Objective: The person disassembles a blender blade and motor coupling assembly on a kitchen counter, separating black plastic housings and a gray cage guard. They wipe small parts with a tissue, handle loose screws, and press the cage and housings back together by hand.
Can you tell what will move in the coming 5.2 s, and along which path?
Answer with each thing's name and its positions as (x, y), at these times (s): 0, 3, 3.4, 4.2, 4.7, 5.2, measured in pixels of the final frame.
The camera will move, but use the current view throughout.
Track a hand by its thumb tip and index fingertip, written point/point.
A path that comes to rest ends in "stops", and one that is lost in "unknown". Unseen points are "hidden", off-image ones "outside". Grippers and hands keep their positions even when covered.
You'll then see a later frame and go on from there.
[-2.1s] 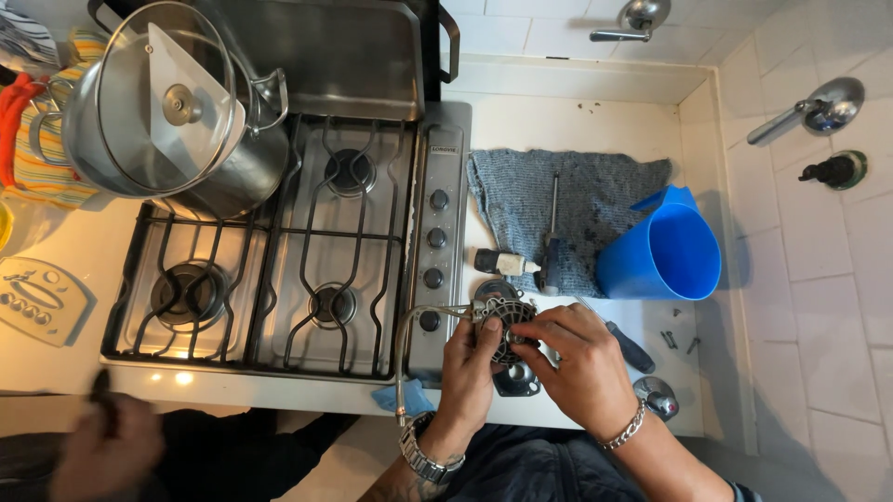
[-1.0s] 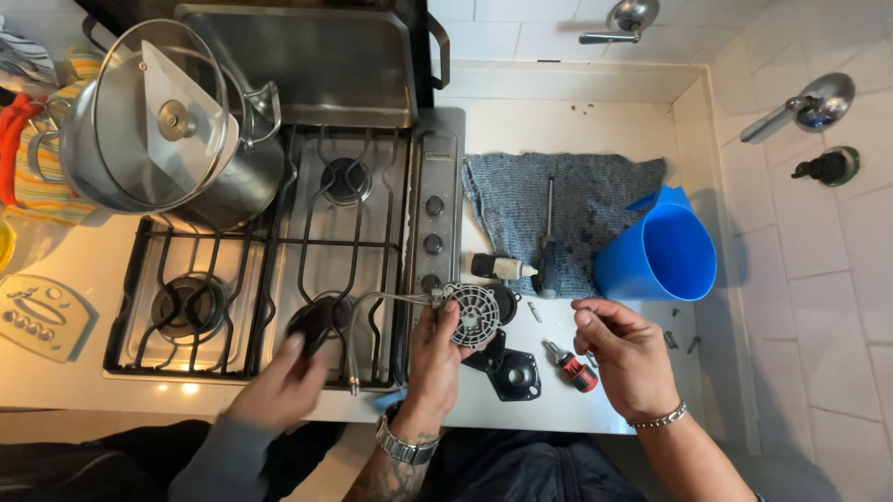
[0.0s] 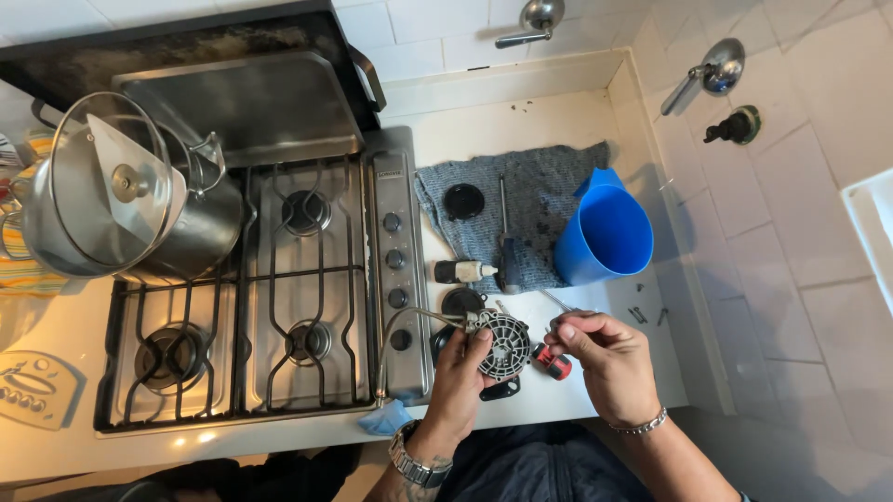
gray round cage guard with curved metal tube: (502, 346) (487, 333) (485, 331) (494, 332) (493, 329) (487, 276)
small gray round bushing: (555, 325) hidden (624, 343) (624, 322) (632, 332) (638, 340)
left hand: (486, 333)/(494, 320) (478, 315)/(488, 304) (473, 318)/(484, 311) (479, 318)/(491, 309) (479, 317)/(491, 308) (472, 263)/(480, 252)
right hand: (569, 330)/(564, 327) (735, 475)/(697, 456) (642, 350)/(629, 334) (633, 336)/(606, 300) (668, 315)/(641, 341) (611, 342)/(610, 337)

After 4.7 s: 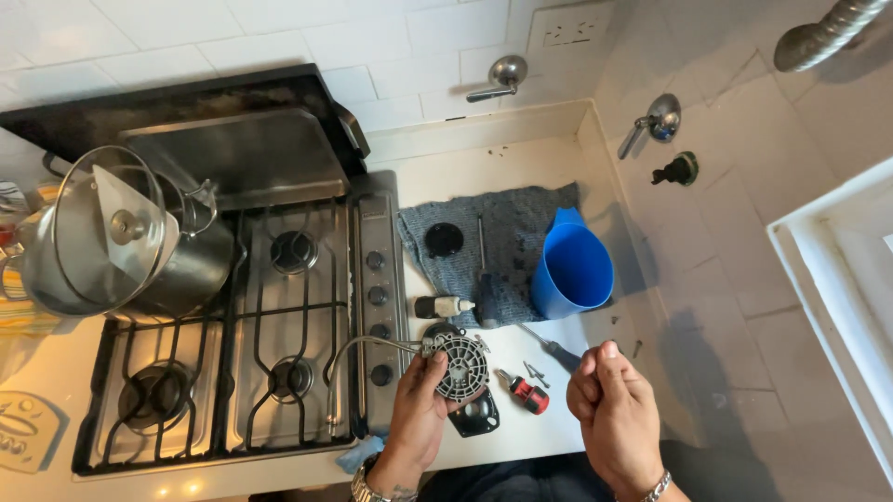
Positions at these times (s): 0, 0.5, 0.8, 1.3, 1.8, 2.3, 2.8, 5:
gray round cage guard with curved metal tube: (458, 367) (453, 314) (463, 258) (464, 260) (459, 254) (459, 262) stops
small gray round bushing: (575, 363) (585, 371) hidden hidden hidden hidden (518, 404) (74, 495)
left hand: (438, 354)/(452, 345) (431, 301)/(441, 292) (456, 243)/(456, 245) (463, 246)/(449, 248) (442, 243)/(439, 245) (511, 409)/(510, 362) (505, 419)/(495, 395) (110, 476)/outside
right hand: (610, 346)/(588, 372) (560, 374)/(560, 369) (589, 378)/(583, 396) (608, 380)/(592, 408) (596, 380)/(580, 407) (522, 389)/(511, 382) (540, 390)/(544, 423) unknown

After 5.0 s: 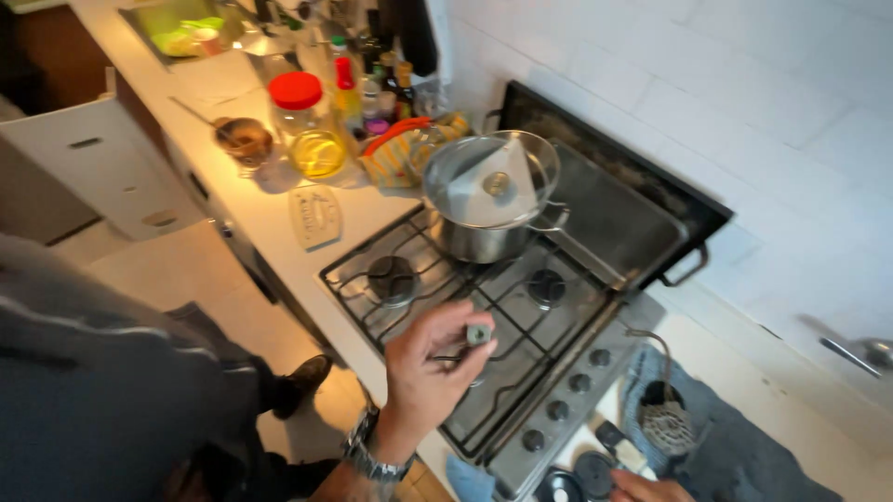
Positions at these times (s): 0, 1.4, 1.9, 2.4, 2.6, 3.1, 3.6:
small gray round bushing: (479, 335) outside outside outside outside outside outside
left hand: (490, 343)/(462, 302) outside/(606, 501) outside outside outside outside outside

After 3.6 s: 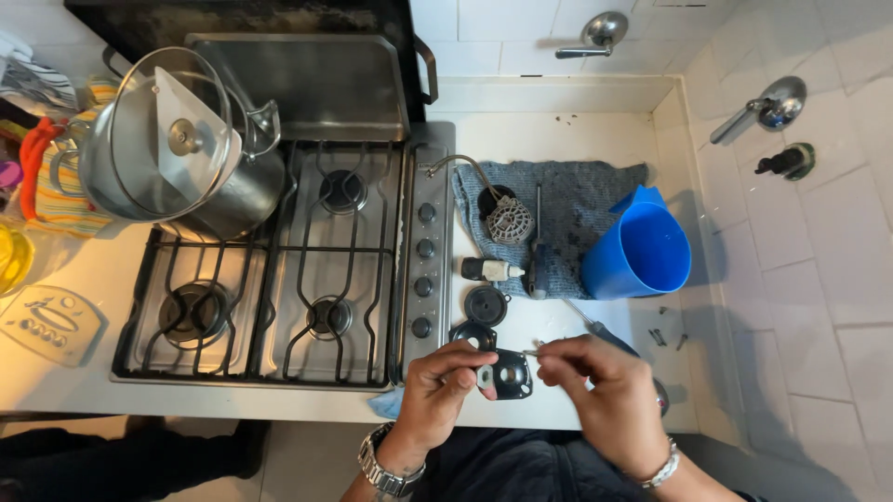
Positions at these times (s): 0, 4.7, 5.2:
thin metal pin: (530, 353) hidden outside
white paper tissue: hidden outside (358, 468)
left hand: (477, 376)/(496, 360) outside (361, 469)/(377, 446)

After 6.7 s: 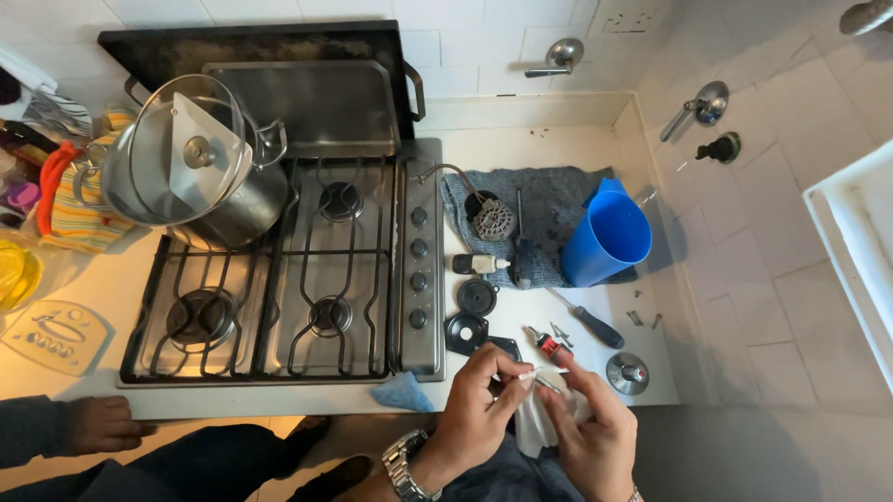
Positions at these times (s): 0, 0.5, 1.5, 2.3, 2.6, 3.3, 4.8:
small gray round bushing: hidden hidden hidden hidden (520, 378) (529, 390) (547, 428)
white paper tissue: (541, 407) (532, 392) (533, 392) (550, 417) (537, 417) (551, 431) (554, 433)
left hand: (531, 381)/(526, 375) (517, 370)/(515, 395) (528, 391)/(540, 384) (504, 367)/(527, 360) (494, 364)/(525, 348) (525, 400)/(544, 372) (540, 429)/(532, 418)
right hand: (545, 392)/(559, 367) (529, 394)/(537, 384) (532, 396)/(541, 384) (540, 392)/(551, 387) (525, 391)/(536, 383) (538, 403)/(547, 394) (546, 433)/(565, 432)

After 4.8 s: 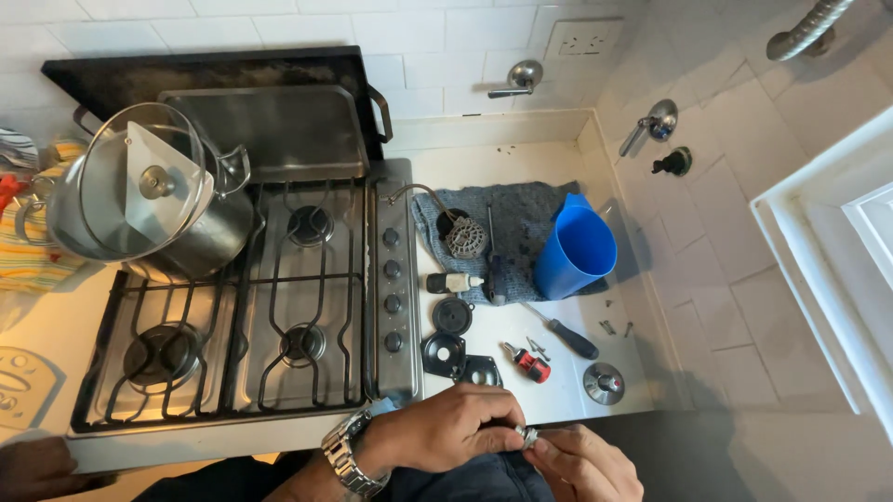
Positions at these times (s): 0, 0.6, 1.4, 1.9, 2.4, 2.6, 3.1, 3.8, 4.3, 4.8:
small gray round bushing: (527, 436) (531, 437) (519, 434) (527, 422) (474, 386) (485, 400) (515, 415) (530, 414) (532, 419) (538, 421)
white paper tissue: (534, 441) (538, 455) (543, 474) (554, 463) (588, 452) (565, 458) (524, 418) hidden hidden (547, 462)
left hand: (520, 438)/(512, 428) (525, 433)/(513, 434) (511, 444)/(506, 435) (527, 438)/(519, 412) (467, 387)/(473, 390) (470, 377)/(482, 414) (503, 387)/(507, 429) (533, 393)/(517, 411) (531, 395)/(521, 419) (529, 397)/(523, 410)
right hand: (527, 442)/(545, 439) (527, 445)/(545, 443) (527, 442)/(538, 440) (544, 420)/(541, 431) (589, 410)/(581, 417) (573, 428)/(578, 431) (534, 437)/(537, 421) (541, 429)/(546, 419) (537, 434)/(547, 425) (543, 425)/(542, 426)

